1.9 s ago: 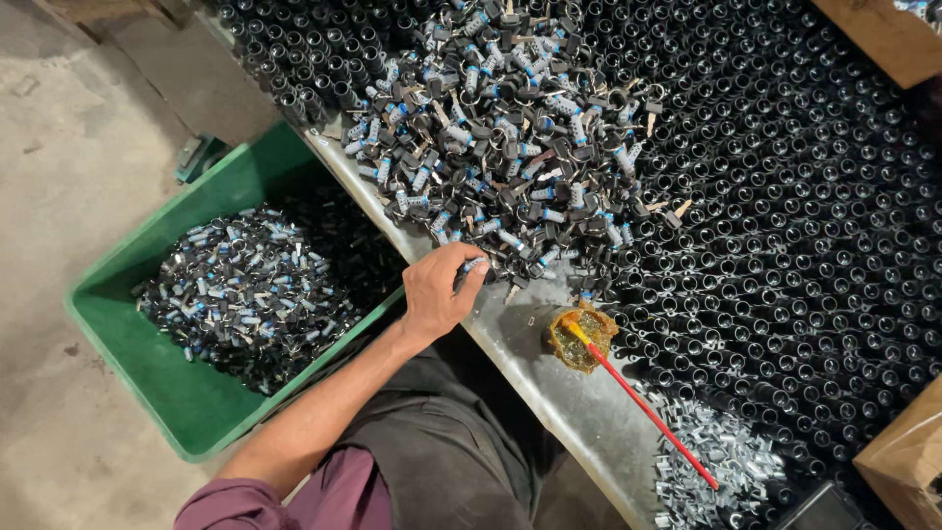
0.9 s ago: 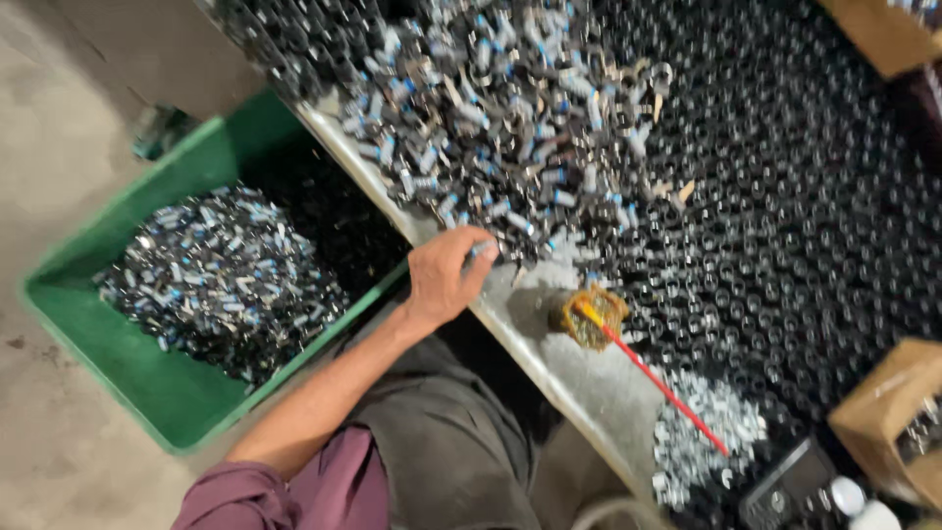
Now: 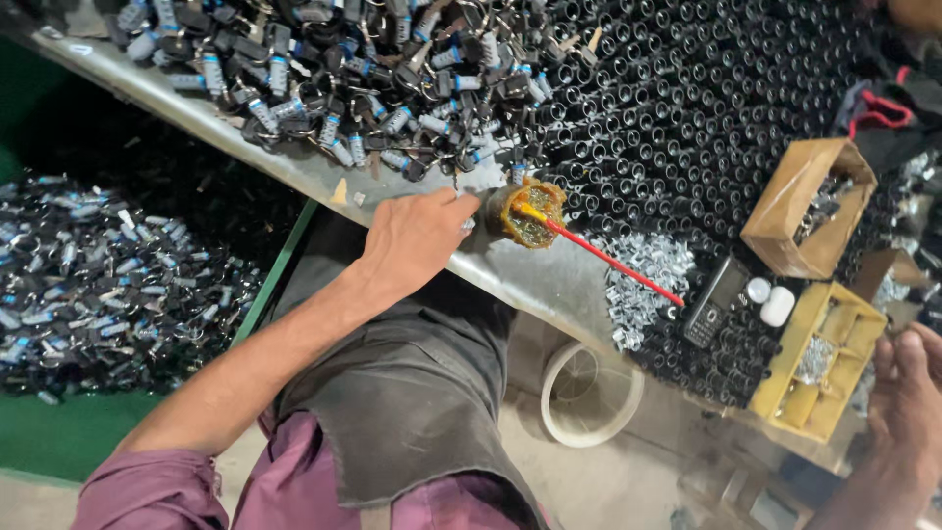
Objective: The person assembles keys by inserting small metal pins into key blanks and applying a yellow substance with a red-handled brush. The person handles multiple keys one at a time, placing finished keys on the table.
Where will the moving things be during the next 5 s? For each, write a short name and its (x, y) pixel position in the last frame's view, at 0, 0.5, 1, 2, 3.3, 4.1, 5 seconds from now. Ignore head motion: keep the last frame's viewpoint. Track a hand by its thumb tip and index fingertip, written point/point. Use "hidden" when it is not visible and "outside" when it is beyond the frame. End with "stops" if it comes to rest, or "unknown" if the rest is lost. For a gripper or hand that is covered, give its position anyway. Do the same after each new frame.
lock cylinder with keys: (467, 225) (444, 314) (405, 309) (407, 304) (410, 306) (403, 293) (404, 276)
bunch of small metal pins: hidden hidden (467, 246) (455, 243) (471, 245) (478, 249) (489, 252)
left hand: (470, 227)/(465, 210) (439, 311)/(447, 305) (429, 311)/(428, 307) (435, 304)/(434, 298) (438, 304)/(436, 298) (437, 288)/(433, 282) (434, 289)/(431, 291)
right hand: (907, 317)/(911, 314) (626, 325)/(626, 311) (484, 261)/(487, 246) (463, 247)/(466, 227) (507, 269)/(508, 253) (520, 280)/(519, 258) (520, 288)/(531, 279)

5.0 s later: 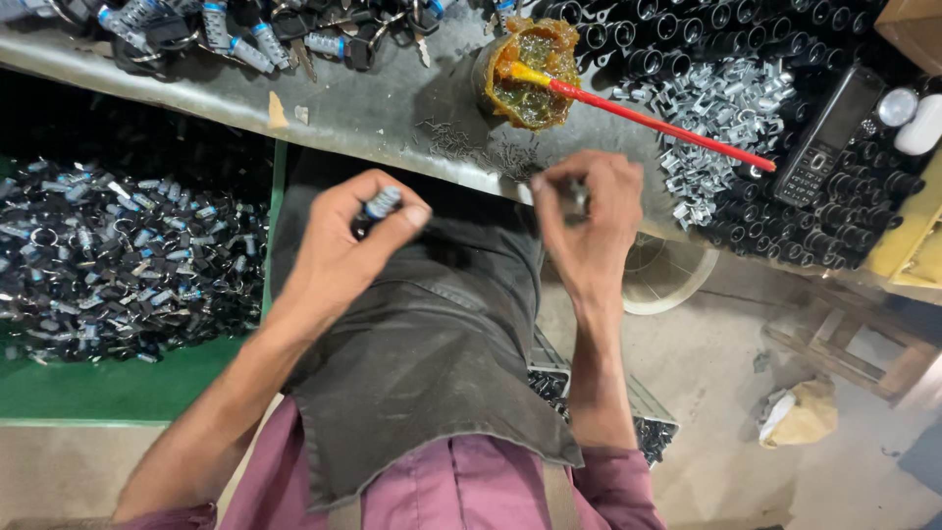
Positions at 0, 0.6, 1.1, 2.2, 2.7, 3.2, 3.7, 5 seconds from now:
lock cylinder with keys: (378, 206) (478, 237) (408, 257) (425, 251) (406, 266) (400, 271) (397, 257) (388, 216)
left hand: (419, 215)/(419, 217) (479, 233)/(497, 252) (429, 277)/(424, 257) (454, 248)/(449, 230) (434, 262)/(419, 257) (428, 266)/(415, 264) (424, 247)/(419, 240) (404, 229)/(404, 231)
right hand: (534, 186)/(545, 172) (715, 219)/(727, 222) outside (463, 172)/(465, 149) (456, 222)/(436, 178) (444, 188)/(434, 148) (465, 260)/(457, 233) (436, 250)/(429, 237)

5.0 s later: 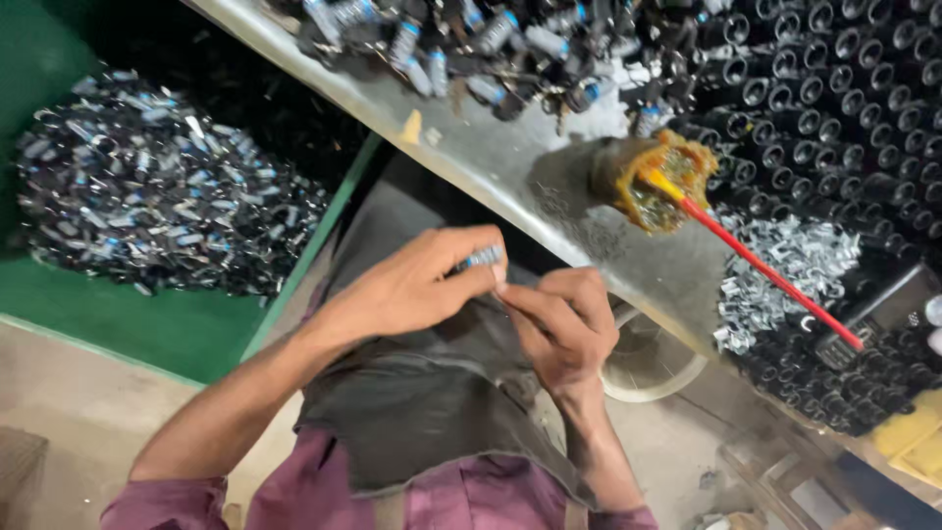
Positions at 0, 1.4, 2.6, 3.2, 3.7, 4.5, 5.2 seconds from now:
red-handled brush: (754, 261) (754, 261) (781, 309) (721, 270) stops
lock cylinder with keys: (481, 258) (528, 311) (594, 222) hidden hidden hidden hidden
lock cylinder with keys: hidden hidden hidden hidden (480, 138) (529, 270) (541, 297)
left hand: (495, 276)/(489, 276) (520, 319)/(532, 309) (557, 224)/(571, 226) (354, 195)/(357, 167) (481, 158)/(474, 135) (518, 273)/(542, 270) (535, 291)/(561, 285)
right hand: (507, 302)/(513, 290) (535, 329)/(552, 322) (797, 315)/(783, 303) (506, 250)/(520, 209) (520, 252)/(525, 240) (533, 291)/(548, 283) (575, 320)/(612, 277)

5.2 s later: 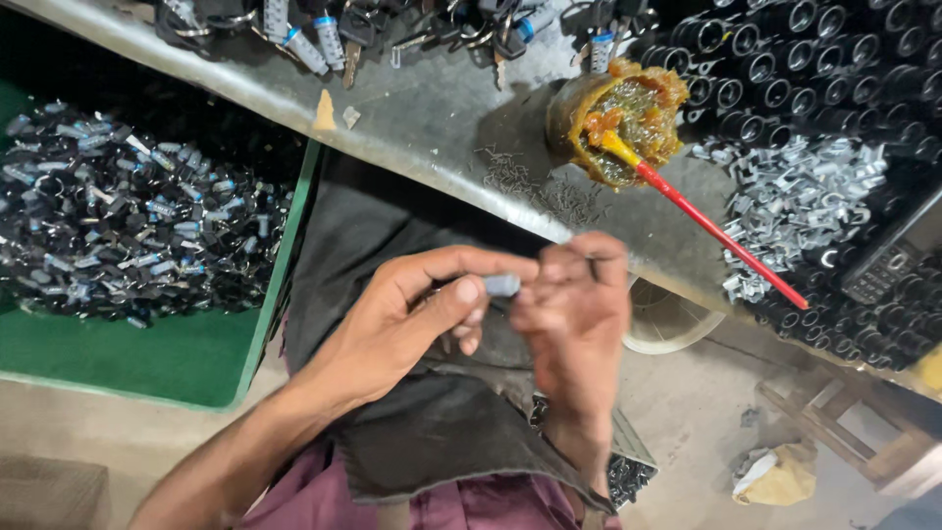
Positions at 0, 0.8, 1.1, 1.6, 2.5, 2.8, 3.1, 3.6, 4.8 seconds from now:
red-handled brush: (702, 219) (777, 257) (723, 234) stops
lock cylinder with keys: (496, 286) (547, 175) (319, 269) hidden hidden hidden hidden hidden hidden
lock cylinder with keys: hidden hidden hidden hidden (430, 244) (443, 207) (452, 176) (429, 195) (464, 242)
left hand: (484, 281)/(521, 267) (508, 180)/(539, 181) (340, 276)/(362, 243) outside (468, 255)/(462, 251) (464, 212)/(452, 206) (474, 180)/(452, 180) (469, 201)/(455, 196) (456, 250)/(493, 231)
right hand: (544, 303)/(583, 246) (774, 240)/(762, 225) (578, 264)/(581, 236) (458, 208)/(466, 174) (481, 269)/(495, 257) (487, 238)/(491, 225) (495, 213)/(495, 201) (480, 218)/(487, 197) (503, 269)/(519, 274)

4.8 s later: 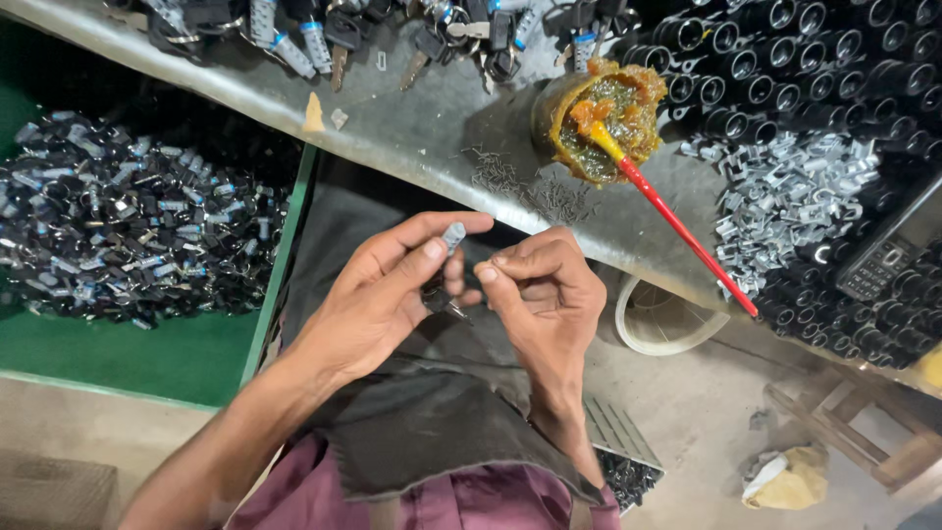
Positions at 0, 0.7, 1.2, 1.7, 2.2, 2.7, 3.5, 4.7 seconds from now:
red-handled brush: (673, 219) (673, 219) (673, 219) (673, 219) (673, 219) (779, 248) (676, 220) (676, 220)
lock cylinder with keys: (450, 240) (474, 258) (479, 270) (484, 274) (495, 294) (532, 164) hidden hidden
left hand: (443, 248)/(480, 229) (459, 267)/(479, 252) (464, 271)/(490, 263) (468, 275)/(493, 267) (473, 293)/(504, 277) (491, 177)/(512, 171) outside (464, 268)/(493, 241)
right hand: (490, 267)/(506, 271) (480, 276)/(500, 282) (488, 291)/(508, 290) (490, 293)/(513, 293) (541, 305)/(590, 254) (789, 258)/(782, 237) (443, 216)/(456, 169) (593, 285)/(608, 227)

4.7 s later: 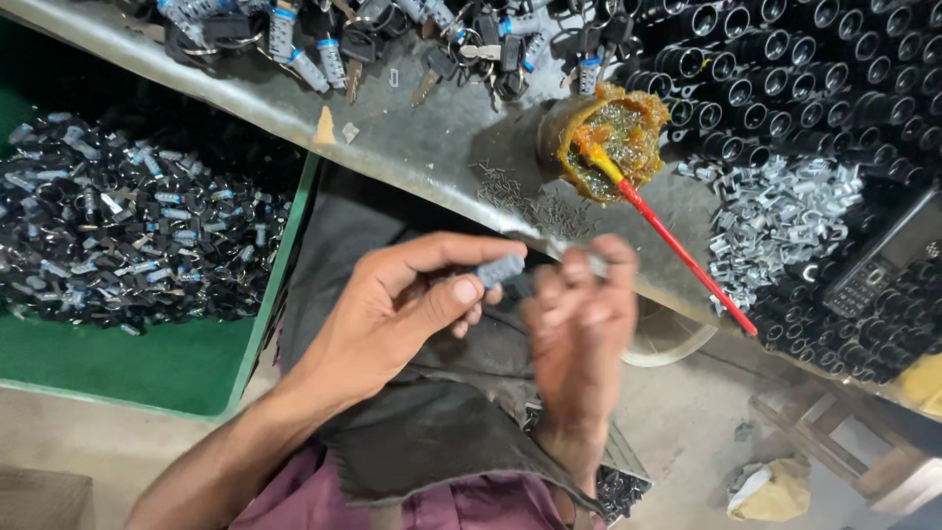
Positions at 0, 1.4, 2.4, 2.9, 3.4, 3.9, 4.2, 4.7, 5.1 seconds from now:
red-handled brush: (671, 240) (671, 240) (671, 240) (671, 240) (774, 265) (661, 249) stops
lock cylinder with keys: hidden hidden (473, 247) (487, 251) (545, 172) hidden hidden hidden hidden
lock cylinder with keys: hidden hidden (389, 101) (389, 101) (389, 101) (389, 101) (405, 75) (375, 191) (392, 206)
left hand: (473, 282)/(501, 256) (400, 68)/(398, 44) (456, 254)/(482, 243) (461, 263)/(487, 238) (504, 185)/(529, 176) (255, 235)/(265, 207) (417, 96)/(381, 63) (370, 192)/(407, 192) (386, 220)/(407, 201)
right hand: (597, 300)/(611, 244) (452, 218)/(469, 167) (482, 267)/(502, 259) (608, 284)/(637, 230) (774, 252)/(759, 238) (548, 273)/(549, 242) (464, 214)/(478, 166) (450, 219)/(456, 169) (454, 224)/(468, 180)

